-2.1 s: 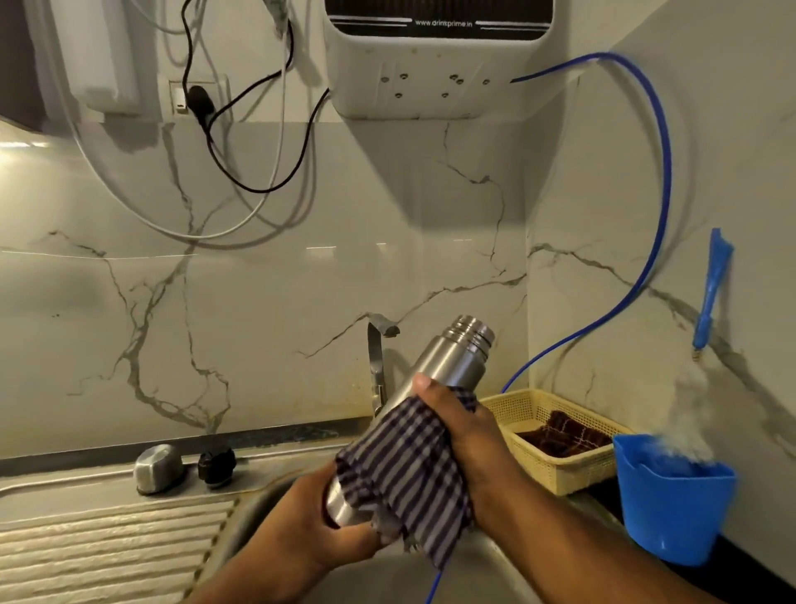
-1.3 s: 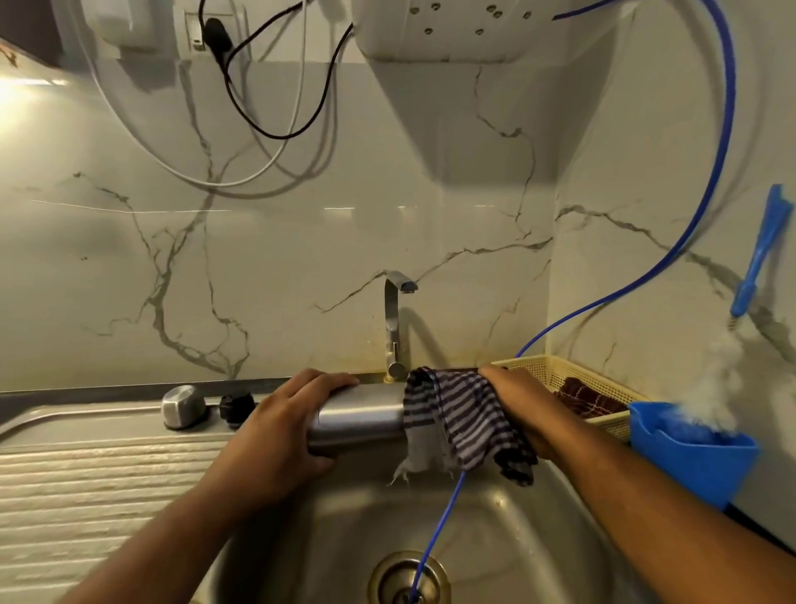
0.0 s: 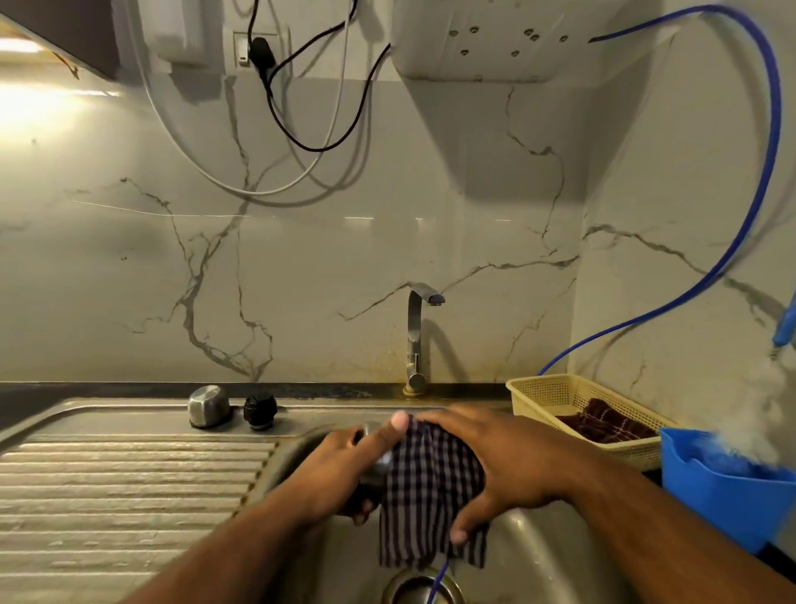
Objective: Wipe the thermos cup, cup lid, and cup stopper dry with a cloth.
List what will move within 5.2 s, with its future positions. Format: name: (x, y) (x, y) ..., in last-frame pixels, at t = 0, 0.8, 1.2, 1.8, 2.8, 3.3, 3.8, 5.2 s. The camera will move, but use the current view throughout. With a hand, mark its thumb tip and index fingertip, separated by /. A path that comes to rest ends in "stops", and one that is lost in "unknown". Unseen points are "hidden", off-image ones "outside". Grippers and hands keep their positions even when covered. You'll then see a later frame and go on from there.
stainless steel thermos body: (379, 461) (443, 448) (435, 427) (444, 439) (409, 415) (403, 447) (396, 430) (502, 430)
purple checked cloth: (430, 488) (453, 384) (485, 367) (513, 370) (469, 400) (440, 463) (465, 447) (402, 486)
left hand: (401, 409)/(398, 449) (407, 440)/(408, 441) (453, 505)/(431, 471) (432, 513)/(404, 433) (403, 482)/(389, 413) (400, 483)/(394, 421) (371, 470)/(374, 399) (407, 498)/(396, 430)
right hand: (448, 530)/(410, 415) (420, 410)/(434, 380) (453, 362)/(450, 365) (485, 366)/(491, 375) (455, 399)/(456, 353) (426, 474)/(409, 393) (465, 456)/(446, 379) (391, 501)/(373, 407)

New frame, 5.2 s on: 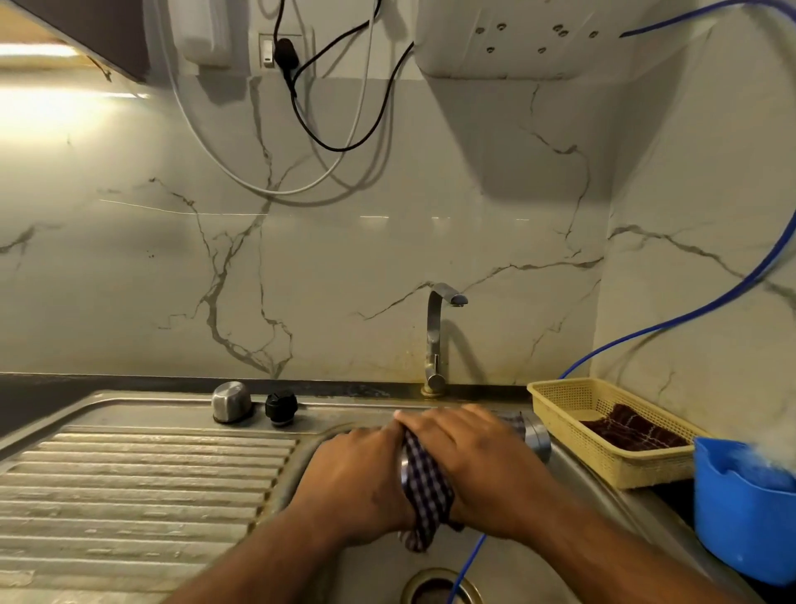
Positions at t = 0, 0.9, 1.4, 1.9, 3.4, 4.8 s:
stainless steel thermos body: (527, 435) (454, 460) (418, 426) (245, 340) (166, 362) (166, 362)
purple checked cloth: (425, 488) (494, 397) (498, 379) (397, 476) (383, 474) (449, 472)
steel cup-shaped lid: (231, 401) (231, 401) (231, 401) hidden (236, 399) (435, 421)
left hand: (431, 500)/(419, 431) (441, 553)/(428, 471) (442, 474)/(423, 444) (291, 382)/(247, 374) (243, 408)/(232, 369) (434, 456)/(423, 369)
right hand: (414, 502)/(397, 407) (482, 379)/(479, 376) (479, 364)/(486, 357) (404, 410)/(399, 440) (386, 415)/(380, 440) (424, 428)/(428, 409)

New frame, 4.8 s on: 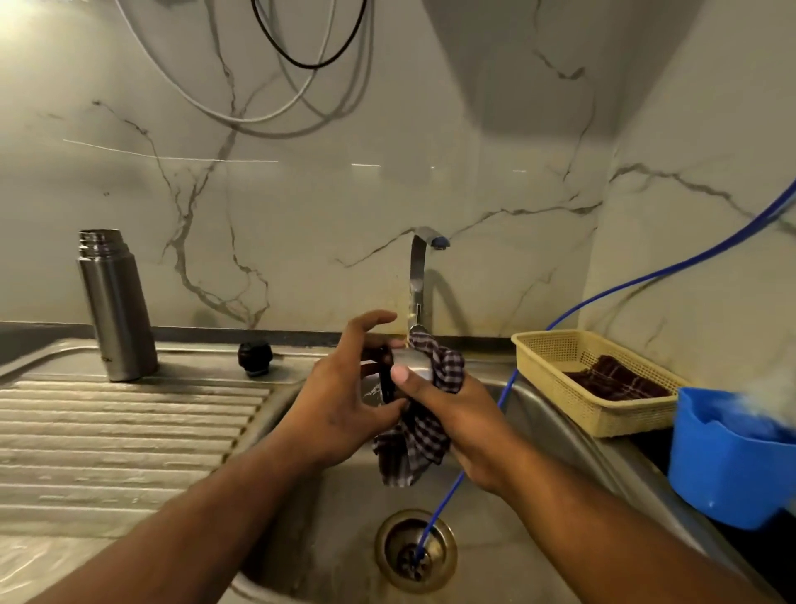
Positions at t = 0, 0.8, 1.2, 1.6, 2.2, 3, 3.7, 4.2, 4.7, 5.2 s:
purple checked cloth: (420, 421) (421, 371) (440, 375) (428, 372) (435, 370) (455, 424) (450, 428) (452, 439) (456, 448) (461, 435)
steel cup-shaped lid: (408, 370) (393, 374) (411, 384) (390, 368) (395, 358) (423, 364) (416, 365) (421, 375) (420, 389) (426, 380)
left hand: (405, 405)/(395, 314) (387, 356)/(402, 380) (400, 377)/(421, 385) (382, 365)/(406, 362) (392, 364)/(414, 354) (406, 378)/(438, 369) (407, 379)/(432, 368) (408, 398)/(434, 391) (417, 410)/(421, 419) (409, 400)/(424, 387)
right hand: (394, 377)/(402, 357) (387, 378)/(413, 324) (416, 350)/(404, 329) (405, 368)/(385, 344) (408, 366)/(400, 326) (429, 337)/(414, 336) (422, 349)/(413, 327) (431, 348)/(415, 345) (430, 357)/(415, 370) (435, 344)/(431, 348)

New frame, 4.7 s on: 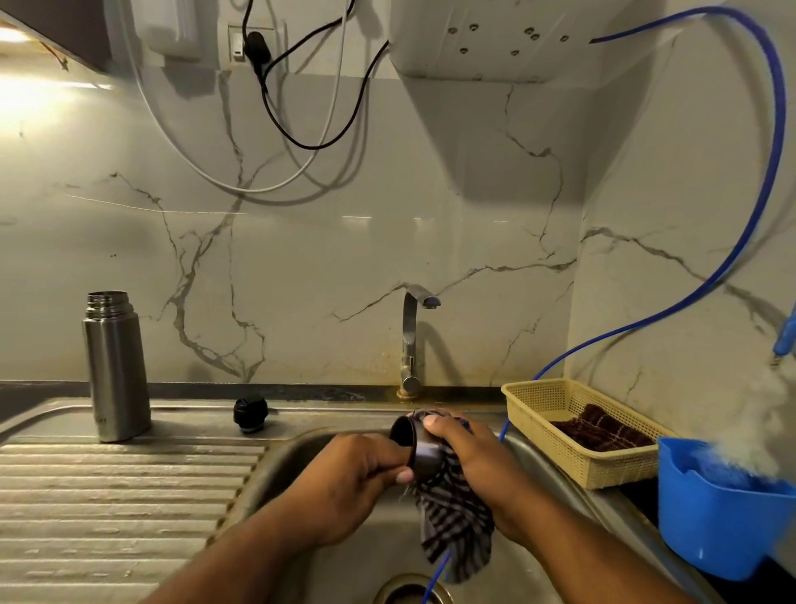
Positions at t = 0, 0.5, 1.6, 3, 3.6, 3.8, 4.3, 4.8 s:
purple checked cloth: (453, 504) (457, 491) (406, 414) (434, 437) (459, 509) (427, 445) (444, 507) (425, 441)
steel cup-shaped lid: (417, 446) (422, 437) hidden (400, 429) (425, 438) (389, 443) (415, 438) (392, 436)
left hand: (415, 467)/(418, 475) (406, 457)/(420, 443) (379, 419)/(399, 416) (394, 408)/(418, 428) (428, 462)/(450, 455) (389, 413)/(411, 425) (416, 444)/(428, 448) (389, 403)/(409, 422)
right hand: (425, 414)/(411, 427) (430, 400)/(425, 404) (390, 443)/(370, 398) (408, 412)/(405, 385) (440, 394)/(418, 437) (399, 417)/(399, 394) (431, 390)/(409, 409) (396, 428)/(397, 390)

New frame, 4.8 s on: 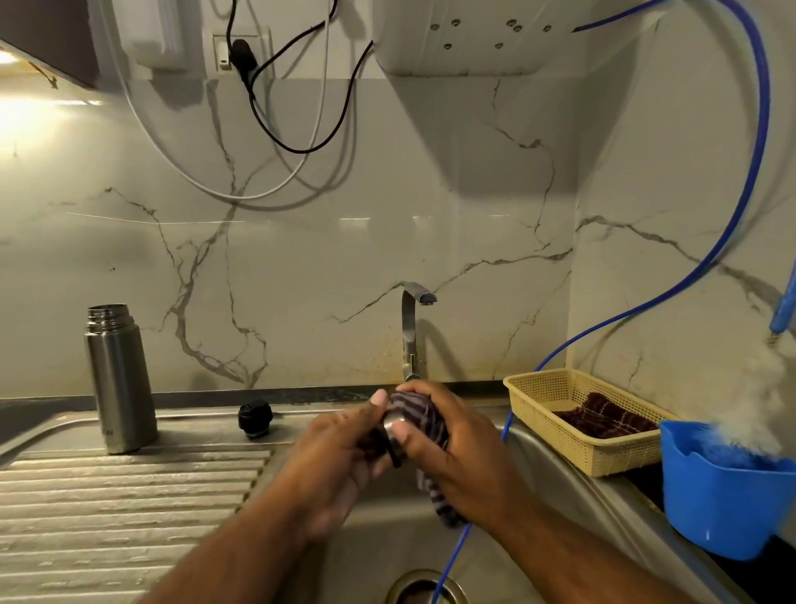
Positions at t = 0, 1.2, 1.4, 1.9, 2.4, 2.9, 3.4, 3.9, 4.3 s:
purple checked cloth: (425, 436) (449, 514) (411, 432) (444, 502) (431, 503) (455, 466) (425, 472) (436, 477) (447, 491)
steel cup-shaped lid: (393, 433) (416, 438) (418, 435) (422, 426) (394, 418) (391, 420) (372, 427) (385, 422) (396, 429)
left hand: (389, 400)/(410, 419) (413, 436)/(415, 460) (382, 413)/(413, 425) (414, 427)/(424, 438) (410, 424)/(394, 400) (409, 448)/(398, 391) (380, 397)/(395, 411) (396, 414)/(406, 402) (408, 454)/(411, 392)
right hand: (395, 424)/(397, 387) (433, 391)/(413, 421) (389, 442)/(391, 396) (436, 393)/(405, 427) (423, 385)/(410, 405) (436, 375)/(430, 384) (376, 478)/(376, 418) (388, 464)/(384, 419) (404, 416)/(400, 419)

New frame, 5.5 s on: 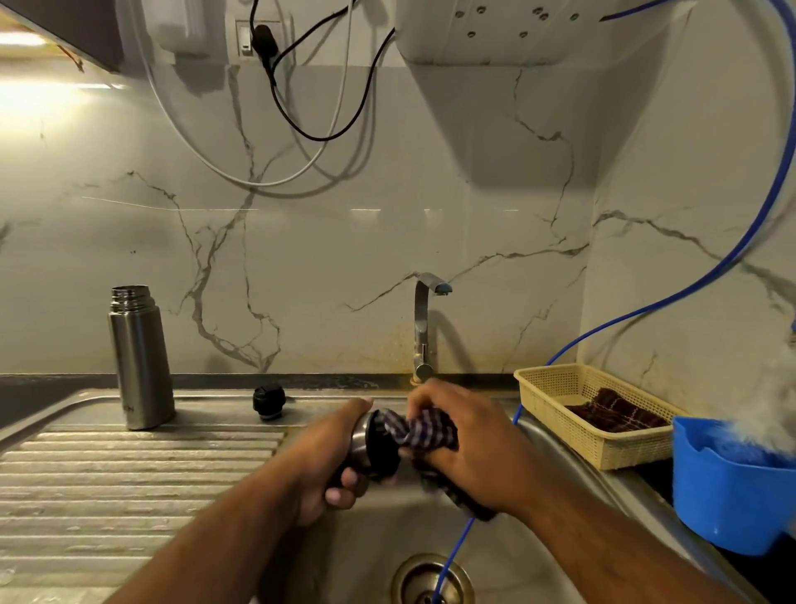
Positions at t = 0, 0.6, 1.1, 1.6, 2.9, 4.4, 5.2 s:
purple checked cloth: (429, 436) (415, 455) (440, 436) (465, 498) (441, 432) (438, 421) (437, 406)
steel cup-shaped lid: (373, 443) (378, 427) (401, 408) (414, 425) (376, 404) (411, 424) (408, 402)
left hand: (371, 397)/(393, 447) (372, 379)/(386, 419) (405, 390)/(413, 375) (432, 446)/(429, 394) (404, 435)/(386, 400) (408, 416)/(434, 415) (410, 401)/(434, 402)
right hand: (407, 449)/(401, 410) (391, 476)/(377, 431) (403, 447)/(397, 417) (409, 476)/(403, 434) (430, 389)/(428, 371) (403, 476)/(413, 380) (393, 448)/(422, 362)

